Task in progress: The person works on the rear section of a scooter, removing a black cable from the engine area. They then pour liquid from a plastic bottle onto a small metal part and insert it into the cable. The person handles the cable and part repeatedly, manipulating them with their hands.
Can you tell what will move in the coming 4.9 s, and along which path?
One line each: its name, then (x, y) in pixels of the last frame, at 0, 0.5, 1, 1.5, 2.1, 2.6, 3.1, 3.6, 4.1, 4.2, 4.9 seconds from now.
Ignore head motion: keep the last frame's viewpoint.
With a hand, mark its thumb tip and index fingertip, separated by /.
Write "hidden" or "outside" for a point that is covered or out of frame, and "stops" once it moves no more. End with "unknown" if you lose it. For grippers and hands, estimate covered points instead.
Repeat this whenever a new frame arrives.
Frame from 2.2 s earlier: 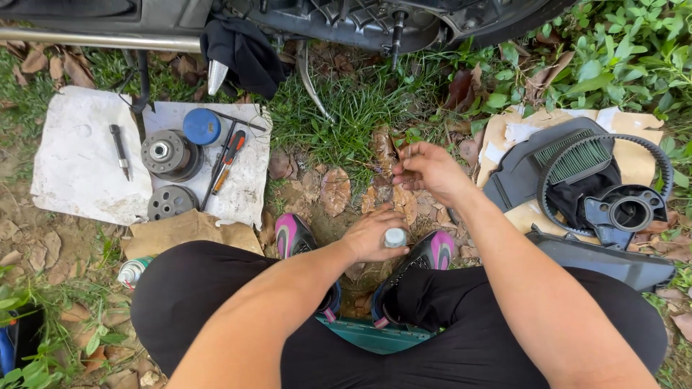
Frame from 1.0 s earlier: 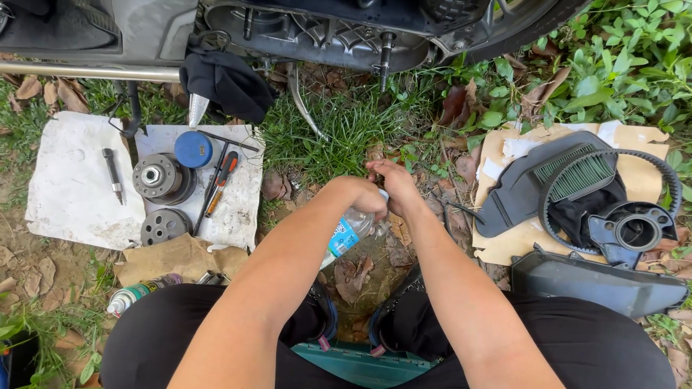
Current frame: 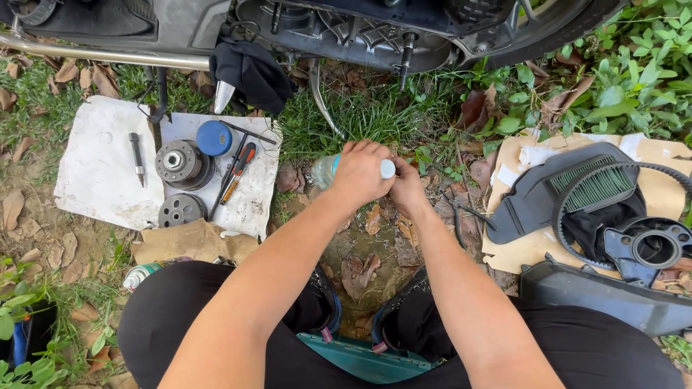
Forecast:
clear plastic bottle with blue label: (337, 173) (318, 199) (301, 206) (291, 192) (321, 192) (323, 188) (339, 198) (351, 183) (327, 186) (310, 179) (240, 177)
small brownish metal part: hidden hidden hidden hidden hidden hidden (374, 176) (380, 172) (378, 162) (374, 159) (329, 159)
left hand: (392, 175)/(386, 162) (390, 176)/(382, 171) (379, 185)/(373, 189) (367, 175)/(359, 186) (366, 173)/(353, 171) (347, 170)/(335, 169) (345, 157)/(350, 157) (372, 202)/(358, 150) (367, 193)/(367, 144) (356, 184)/(369, 136) (306, 159)/(323, 130)
right hand: (383, 166)/(379, 165) (388, 164)/(378, 161) (382, 174)/(373, 168) (372, 180)/(368, 174) (355, 188)/(352, 184) (355, 177)/(350, 166) (359, 188)/(362, 165) (374, 184)/(368, 161) (377, 170)/(375, 156) (373, 166)/(371, 149) (329, 164)/(325, 149)

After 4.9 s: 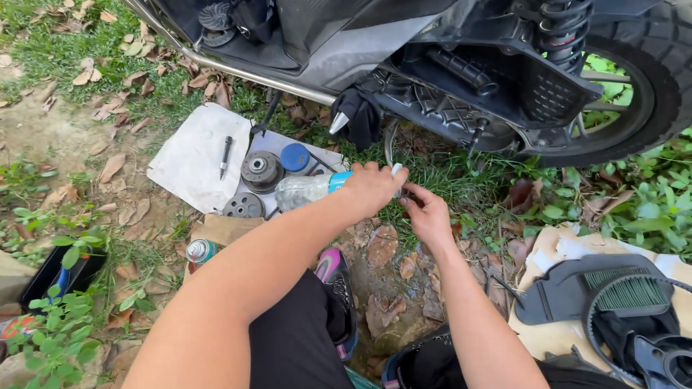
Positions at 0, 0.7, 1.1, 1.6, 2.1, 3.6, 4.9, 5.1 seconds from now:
clear plastic bottle with blue label: (324, 189) (318, 184) (332, 190) (416, 251) (419, 273) (437, 240) stops
small brownish metal part: (403, 194) (405, 203) (409, 196) (462, 187) (513, 191) (503, 175) stops
left hand: (381, 190)/(402, 172) (385, 195)/(401, 179) (386, 197)/(407, 166) (427, 268)/(421, 229) (419, 285)/(434, 259) (499, 172)/(517, 160) stops
right hand: (402, 198)/(402, 186) (399, 206)/(396, 200) (411, 200)/(408, 188) (473, 182)/(457, 172) (525, 188)/(500, 179) (507, 185)/(489, 175) stops

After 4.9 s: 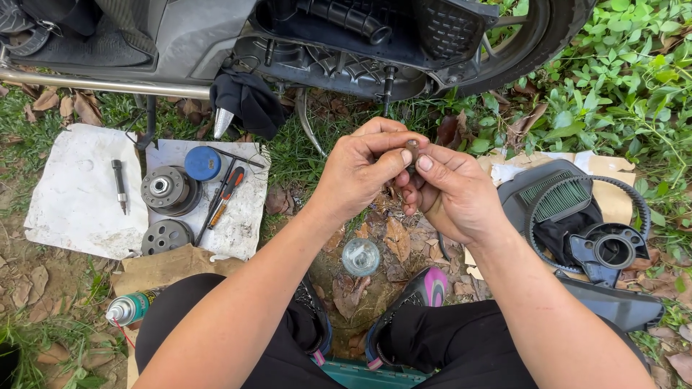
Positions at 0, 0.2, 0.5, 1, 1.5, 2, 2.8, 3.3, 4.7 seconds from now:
small brownish metal part: (412, 152) (413, 153) (410, 152) (408, 149) (408, 142) (406, 142) (406, 139) (406, 144) (400, 138)
left hand: (410, 158)/(424, 138) (411, 158)/(426, 138) (410, 160)/(427, 141) (407, 156)/(425, 143) (400, 135)/(417, 118) (403, 134)/(415, 108) (401, 132)/(406, 105) (408, 150)/(418, 127) (392, 137)/(387, 113)
right hand: (420, 161)/(401, 154) (422, 161)/(402, 154) (417, 161)/(401, 155) (413, 160)/(402, 150) (411, 159)/(408, 137) (413, 158)/(402, 155) (413, 152)/(410, 144) (406, 152)/(402, 133) (421, 145)/(410, 146)

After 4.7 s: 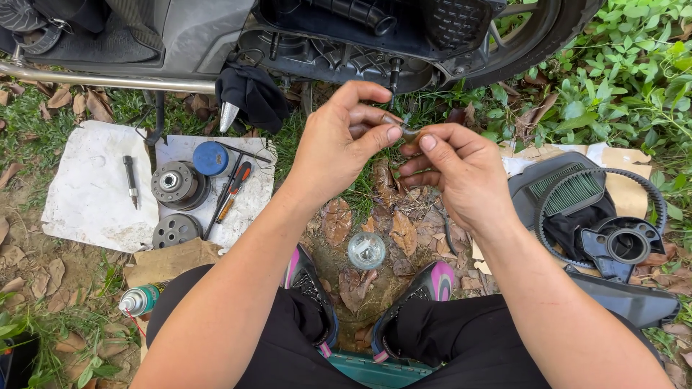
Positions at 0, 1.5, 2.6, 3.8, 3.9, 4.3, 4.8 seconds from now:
small brownish metal part: (403, 130) (417, 122) (433, 139) (378, 155) (378, 149) (368, 137) hidden
left hand: (394, 129)/(389, 105) (414, 145)/(415, 112) (419, 157)/(434, 126) (378, 167)/(381, 152) (377, 164)/(383, 150) (375, 151)/(374, 145) (242, 91)/(230, 81)
right hand: (425, 137)/(413, 138) (433, 136)/(431, 116) (430, 146)/(430, 142) (426, 259)/(407, 210) (423, 275)/(405, 219) (437, 227)/(441, 202) (421, 226)/(416, 195)

